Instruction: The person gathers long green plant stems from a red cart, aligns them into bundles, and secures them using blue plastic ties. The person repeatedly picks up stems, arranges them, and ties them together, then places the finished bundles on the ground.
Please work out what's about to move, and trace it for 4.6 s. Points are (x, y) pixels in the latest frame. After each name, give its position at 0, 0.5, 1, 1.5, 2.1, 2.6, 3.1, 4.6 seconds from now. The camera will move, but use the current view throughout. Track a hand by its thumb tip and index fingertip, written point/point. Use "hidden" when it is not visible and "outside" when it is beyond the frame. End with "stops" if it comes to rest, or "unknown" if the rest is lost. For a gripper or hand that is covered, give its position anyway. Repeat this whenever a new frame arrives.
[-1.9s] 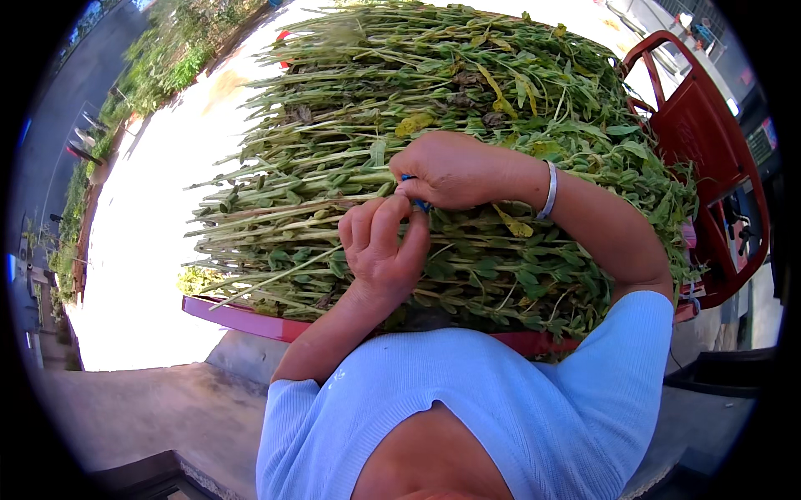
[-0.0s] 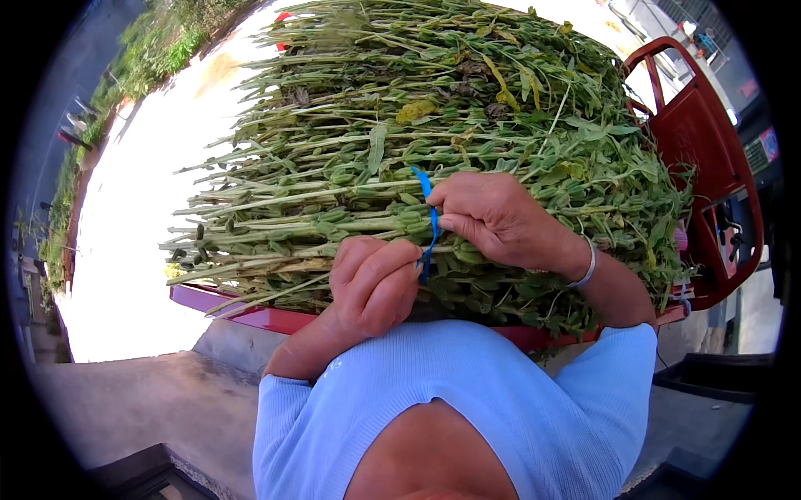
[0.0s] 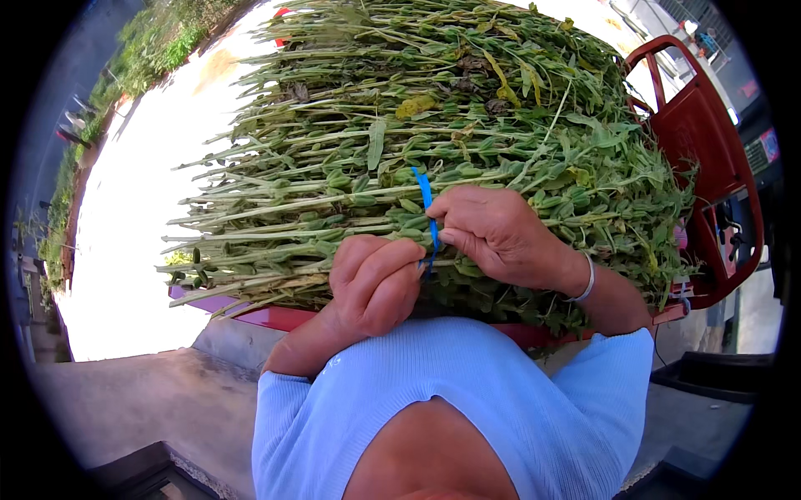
bundle of green stems: (438, 231) (443, 229) (437, 205) (453, 198) (453, 202) (456, 202) (453, 202) (463, 204)
blue plastic tie: (433, 229) (436, 225) (421, 162) (431, 192) (432, 199) (431, 202) (426, 212) (426, 200)
left hand: (416, 258)/(416, 264) (425, 287)/(430, 286) (439, 235)/(435, 246) (433, 228)/(434, 233) (416, 183)/(409, 192) (416, 196)/(407, 189) (414, 187)/(419, 187) (407, 194)/(399, 187)
right hand: (445, 230)/(453, 227) (439, 213)/(450, 208) (434, 186)/(451, 210) (418, 165)/(446, 160) (421, 173)/(442, 161) (422, 171)/(437, 169) (422, 164)/(443, 168) (446, 225)/(453, 213)

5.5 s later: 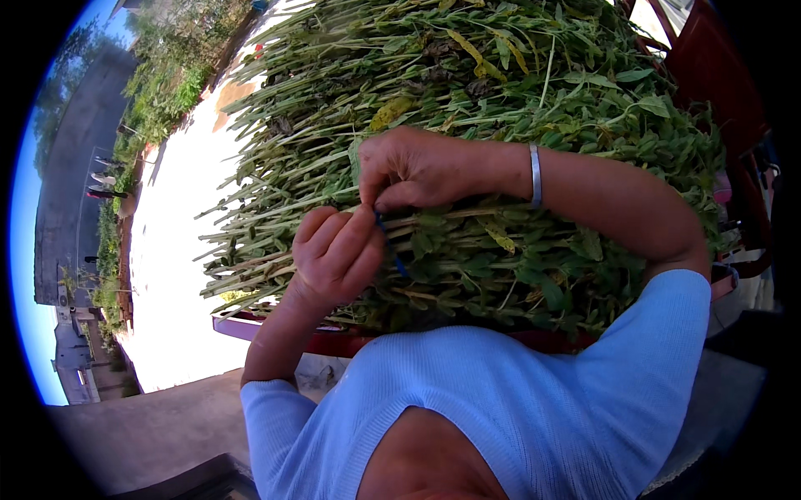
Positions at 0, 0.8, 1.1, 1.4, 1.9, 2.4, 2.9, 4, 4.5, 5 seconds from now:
bundle of green stems: (438, 222) (430, 224) (427, 224) (425, 226) (507, 208) (505, 268) (170, 441) (116, 325) (147, 317) (201, 316)
blue plastic tie: (382, 225) (378, 219) (382, 221) (382, 223) (388, 212) (394, 234) (520, 467) (136, 354) (165, 329) (227, 316)
left hand: (372, 232)/(374, 226) (356, 208)/(359, 204) (368, 244)/(376, 229) (384, 255)/(380, 233) (375, 236)/(404, 144) (384, 239)/(401, 141) (418, 421)/(422, 450) (127, 365)/(110, 333) (147, 330)/(147, 314) (220, 325)/(224, 312)
right hand: (384, 211)/(374, 206) (384, 196)/(391, 180) (390, 177)/(396, 165) (389, 177)/(395, 163) (496, 312)/(487, 291) (485, 259)/(449, 241) (625, 405)/(607, 210) (123, 305)/(116, 293) (160, 314)/(155, 302) (228, 312)/(228, 303)

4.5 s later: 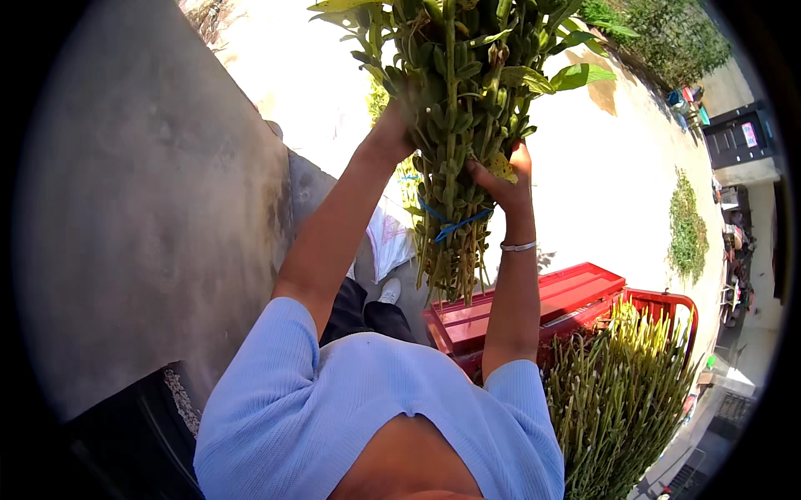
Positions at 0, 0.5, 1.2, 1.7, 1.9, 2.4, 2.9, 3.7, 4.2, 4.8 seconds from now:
bundle of green stems: (457, 106) (386, 114) (374, 157) (392, 170) stops
blue plastic tie: (448, 225) (405, 197) (385, 214) (394, 208) (394, 208) (394, 208) (394, 208) hidden hidden hidden
left hand: (398, 74)/(444, 77) (368, 144)/(389, 147) (337, 187)/(343, 199) (314, 247)/(318, 258) (310, 254)/(316, 265) (322, 259)/(326, 272) (340, 279)/(338, 290) (483, 339)/(488, 331) (537, 491)/(556, 487) (535, 487)/(542, 487)
right hand: (468, 165)/(487, 132) (400, 176)/(412, 166) (383, 202)/(401, 189) (405, 248)/(414, 247) (421, 292)/(430, 292) (477, 265)/(483, 263) (496, 332)/(511, 320) outside outside outside

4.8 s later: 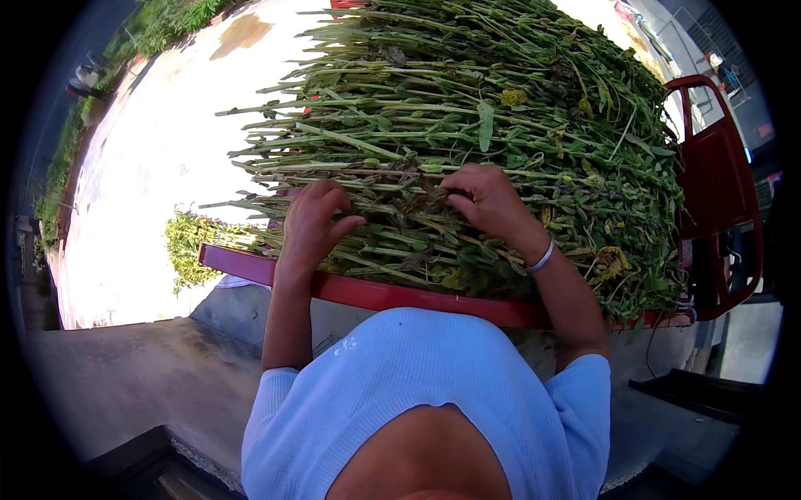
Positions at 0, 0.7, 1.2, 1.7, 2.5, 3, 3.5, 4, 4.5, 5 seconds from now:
bunch of dark withered leaves: (432, 196) (483, 129) (585, 83) (559, 123) (505, 380) hidden hidden hidden hidden hidden
bunch of brown and yellow leaves: hidden (365, 155) (394, 114) (466, 185) (530, 249) (611, 266) (596, 197) (565, 155) (636, 239) (560, 211)
left hand: (351, 218)/(340, 208) (334, 140)/(333, 146) (350, 144)/(352, 152) (445, 154)/(446, 139) (556, 242)/(551, 221) (606, 253)/(600, 239) (589, 180)/(588, 190) (548, 148)/(548, 160) (630, 243)/(629, 267) (542, 229)/(524, 213)
right hand: (446, 201)/(442, 187) (493, 121)/(484, 114) (565, 79)/(559, 76) (534, 142)/(528, 129) (508, 391)/(518, 389) (608, 325)/(634, 316) (603, 288)/(640, 271) (598, 288)/(613, 272) (603, 294)/(629, 275) (637, 354)/(649, 347)

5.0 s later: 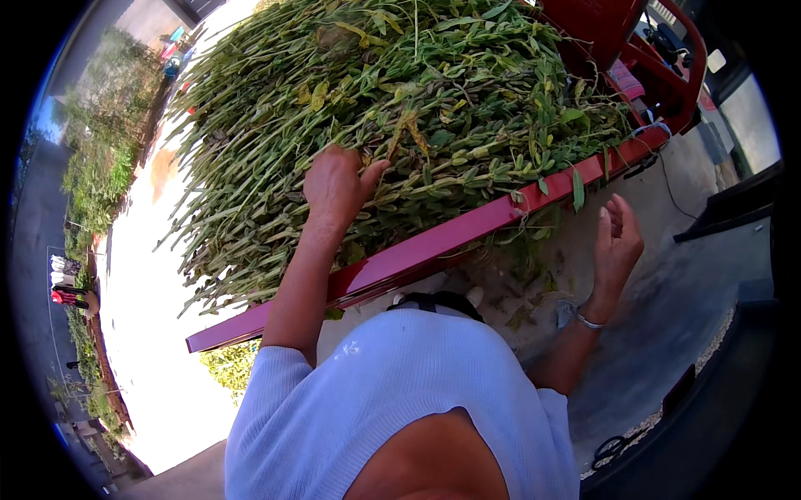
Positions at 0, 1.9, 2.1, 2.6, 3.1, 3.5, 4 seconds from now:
bunch of brown and yellow leaves: (388, 144) (281, 95) (521, 224) hidden hidden hidden hidden
left hand: (383, 170)/(355, 171) (303, 117)/(310, 123) (495, 279)/(515, 235) (466, 279)/(489, 268) (490, 247)/(507, 229) (451, 241)/(459, 192) (484, 218)/(467, 188)
right hand: (603, 211)/(614, 195) (428, 200)/(446, 143) (473, 198)/(491, 174) (542, 378)/(543, 376) (527, 355)/(533, 353) (513, 362)/(511, 363) (500, 382)/(496, 384)

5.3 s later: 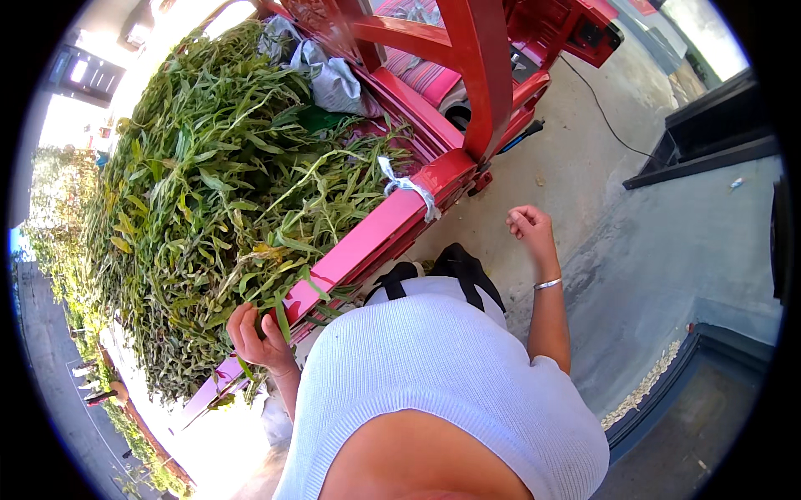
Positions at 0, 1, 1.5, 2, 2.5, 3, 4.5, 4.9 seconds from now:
pale blue strip: (408, 187) (510, 198) (252, 406) (157, 377) (162, 336) (170, 340) stops
long green stem: hidden hidden hidden hidden hidden hidden (110, 219) (87, 226)
left hand: (265, 313)/(253, 311) (492, 252)/(473, 252) (286, 454)/(292, 455) (211, 425)/(215, 426) (208, 400)/(200, 395) (181, 383)/(159, 362) (145, 358)/(135, 355) (145, 356)/(135, 354)
right hand: (508, 220)/(507, 216) (535, 158)/(531, 154) (207, 313)/(198, 309) (104, 310)/(105, 304) (142, 281)/(141, 280) (129, 263)/(120, 257) (114, 213)/(107, 204) (93, 216)/(93, 207)

